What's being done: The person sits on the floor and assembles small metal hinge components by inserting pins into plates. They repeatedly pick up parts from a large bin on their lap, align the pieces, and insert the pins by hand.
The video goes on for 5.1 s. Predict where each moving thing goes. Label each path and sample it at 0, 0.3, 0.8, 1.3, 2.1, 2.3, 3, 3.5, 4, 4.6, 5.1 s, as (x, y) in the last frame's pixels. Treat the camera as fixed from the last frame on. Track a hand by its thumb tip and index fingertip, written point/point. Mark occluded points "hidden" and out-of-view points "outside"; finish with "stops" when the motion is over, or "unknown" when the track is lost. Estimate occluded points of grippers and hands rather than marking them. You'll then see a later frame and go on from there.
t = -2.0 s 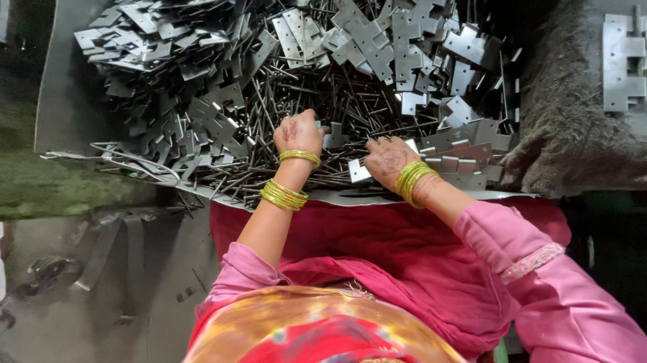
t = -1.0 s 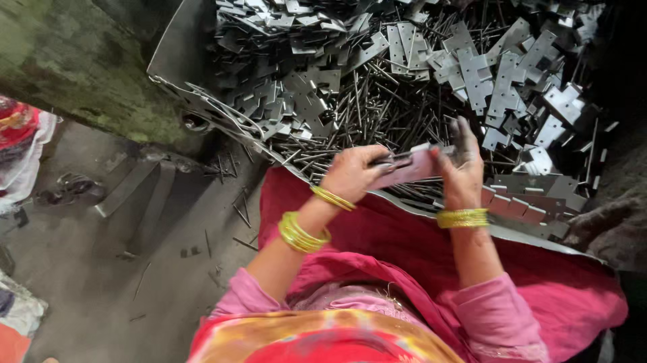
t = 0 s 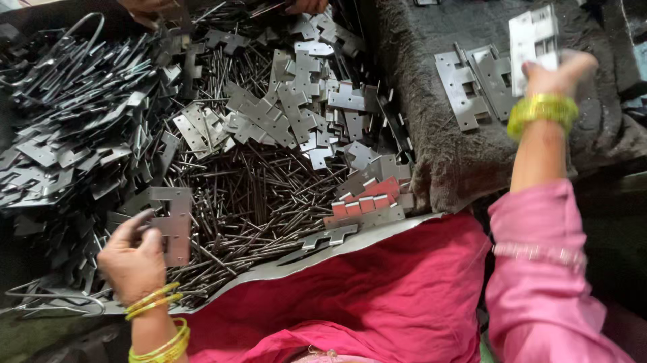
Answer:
notched steel hinge plate: (534, 48) (501, 23) hidden hidden hidden hidden hidden hidden hidden hidden hidden
notched steel hinge plate: (534, 48) (501, 23) hidden hidden hidden hidden hidden hidden hidden hidden hidden
notched steel hinge plate: (169, 224) (234, 219) (308, 160) (312, 162) (349, 210) (322, 219) (274, 266) (379, 146) (441, 56) hidden hidden
notched steel hinge plate: hidden hidden hidden hidden (262, 170) (239, 210) (274, 266) (379, 146) (441, 56) hidden hidden
notched steel hinge plate: hidden hidden hidden hidden hidden hidden hidden hidden (141, 213) (298, 169) (319, 170)
thin steel pin: hidden hidden hidden hidden (342, 210) (318, 221) hidden hidden hidden hidden hidden
left hand: (154, 232)/(150, 214) (213, 219)/(211, 203) (220, 225)/(209, 214) (277, 188)/(276, 184) (250, 179)/(248, 172) (225, 200)/(220, 197) (261, 277)/(260, 264) (158, 236)/(137, 234) (139, 230)/(126, 225) (212, 267)/(210, 257) (254, 223)/(255, 219)
right hand: (524, 71)/(557, 66) (495, 28)/(525, 16) (308, 171)/(307, 171) (317, 161)/(319, 164) (342, 198)/(338, 189) (316, 202)/(312, 196) (260, 254)/(262, 231) (391, 166)/(396, 160) (425, 59)/(440, 57) (302, 170)/(306, 172) (327, 167)/(334, 173)

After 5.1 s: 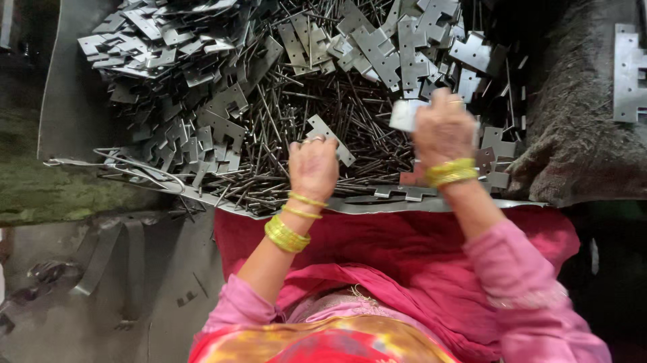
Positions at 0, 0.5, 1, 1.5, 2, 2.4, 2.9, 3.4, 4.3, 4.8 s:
notched steel hinge plate: (332, 139) (332, 127) (353, 178) (330, 190) (605, 85) outside hidden hidden hidden hidden
notched steel hinge plate: (414, 116) (420, 150) (357, 169) (331, 190) (605, 85) outside hidden hidden hidden hidden
notched steel hinge plate: hidden hidden hidden hidden (228, 141) (250, 154) (391, 170) (379, 112) (456, 159) (367, 185)
notched steel hinge plate: hidden hidden hidden hidden hidden hidden hidden hidden (402, 99) (363, 185)
left hand: (331, 153)/(333, 150) (322, 133)/(315, 135) (346, 157)/(330, 141) (311, 172)/(313, 164) (234, 152)/(223, 141) (222, 152)/(219, 149) (372, 158)/(378, 148) (292, 170)/(297, 165) (401, 103)/(395, 96) (357, 158)/(352, 151)
right hand: (425, 115)/(430, 124) (423, 129)/(417, 125) (354, 150)/(348, 144) (351, 194)/(352, 178) (591, 95)/(642, 92) outside (439, 174)/(434, 138) (377, 110)/(380, 112) (463, 139)/(447, 140) (374, 161)/(359, 158)

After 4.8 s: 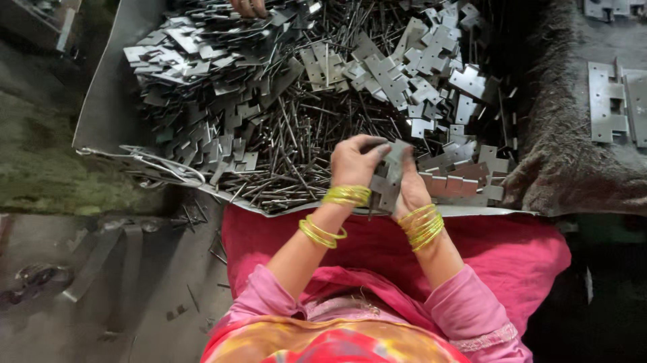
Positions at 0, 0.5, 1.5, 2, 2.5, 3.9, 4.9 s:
notched steel hinge plate: (389, 176) (381, 161) (431, 181) outside hidden hidden hidden
notched steel hinge plate: (386, 176) (381, 161) (431, 181) outside hidden hidden hidden
left hand: (385, 148)/(380, 143) (347, 160)/(338, 132) (417, 182)/(424, 161) (413, 159)/(408, 141) (412, 156)/(408, 145) (295, 120)/(296, 120) (269, 110)/(268, 115)
right hand: (399, 155)/(384, 152) (375, 155)/(367, 150) (445, 199)/(445, 175) outside unknown

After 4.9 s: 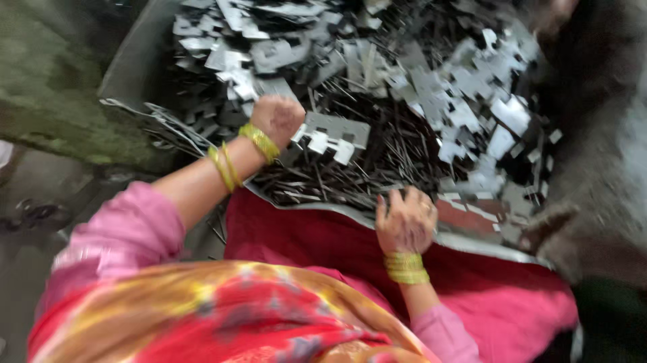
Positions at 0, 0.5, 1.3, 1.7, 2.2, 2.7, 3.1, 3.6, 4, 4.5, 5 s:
notched steel hinge plate: hidden (378, 169) (456, 131) (468, 227) (418, 210) (411, 221) (617, 163) hidden hidden hidden hidden
notched steel hinge plate: hidden hidden hidden (457, 71) (416, 209) (411, 221) (617, 163) hidden hidden hidden hidden
notched steel hinge plate: (338, 131) (338, 131) (338, 131) (338, 131) (338, 131) (338, 131) (373, 156) (412, 201) (439, 114) (494, 172) (415, 198)
notched steel hinge plate: hidden hidden hidden hidden (419, 107) (419, 107) (419, 107) (419, 107) (419, 107) (416, 100) (415, 199)
left hand: (292, 107)/(289, 112) (385, 187)/(386, 182) (388, 153)/(396, 143) (418, 97)/(423, 92) (401, 208)/(395, 197) (393, 227)/(400, 213) (369, 147)/(371, 140) (411, 200)/(416, 187) (334, 168)/(332, 157) (407, 113)/(392, 122) (409, 175)/(411, 162)
right hand: (382, 200)/(393, 194) (443, 202)/(418, 200) (448, 139)/(459, 140) (475, 210)/(468, 202) (450, 200)/(422, 184) (430, 221)/(461, 194) (604, 191)/(633, 190) (407, 213)/(401, 193) (439, 128)/(441, 124) (495, 156)/(490, 153) (443, 174)/(416, 165)

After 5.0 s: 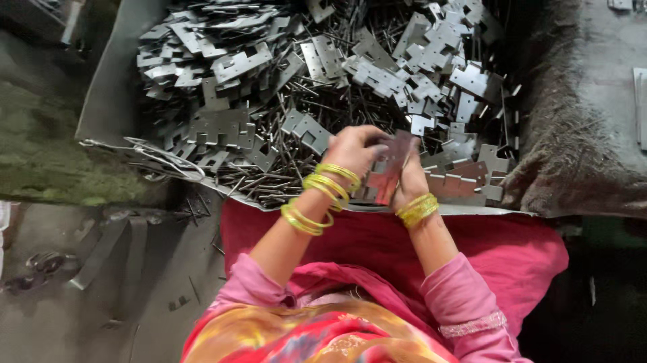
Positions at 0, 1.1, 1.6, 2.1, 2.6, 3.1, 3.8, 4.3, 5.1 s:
notched steel hinge plate: (306, 131) (341, 144) (356, 153) (368, 116) (520, 125) (366, 110) (385, 168) (387, 169) outside
notched steel hinge plate: hidden hidden (315, 142) (315, 142) (315, 142) (302, 146) (318, 148) (384, 173) outside
left hand: (379, 146)/(379, 134) (324, 140)/(326, 131) (356, 165)/(357, 163) (331, 172)/(332, 165) (442, 124)/(427, 129) (298, 176)/(296, 166) (312, 155)/(300, 147) (373, 180)/(369, 167) (338, 128)/(334, 120)
right hand: (412, 140)/(387, 137) (617, 82)/outside (385, 166)/(368, 159) (366, 123)/(378, 121) (511, 107)/(505, 111) (362, 120)/(372, 120) (383, 153)/(380, 151) (389, 156)/(387, 145) (603, 84)/outside

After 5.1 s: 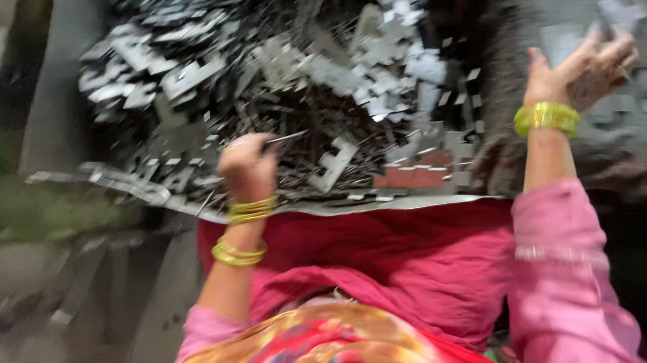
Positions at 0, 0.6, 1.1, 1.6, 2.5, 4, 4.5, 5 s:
notched steel hinge plate: (322, 179) (322, 179) (362, 156) (361, 142) (402, 157) (381, 149) hidden hidden
notched steel hinge plate: (335, 164) (310, 125) (417, 82) (487, 123) (409, 149) (383, 149) hidden hidden
notched steel hinge plate: hidden hidden hidden hidden (332, 165) hidden (351, 139) (506, 103)
thin steel pin: hidden hidden (392, 95) (454, 127) hidden hidden hidden hidden
left hand: (275, 145)/(270, 138) (228, 165)/(219, 155) (347, 150)/(347, 146) (346, 135)/(347, 131) (407, 130)/(396, 115) (366, 141)/(363, 122) (303, 142)/(303, 136) (378, 170)/(369, 156)
right hand: (524, 64)/(569, 46) (318, 123)/(322, 125) (402, 104)/(413, 101) (460, 134)/(475, 133) (428, 127)/(405, 126) (393, 140)/(375, 134) (359, 144)/(360, 147) (527, 82)/(504, 90)

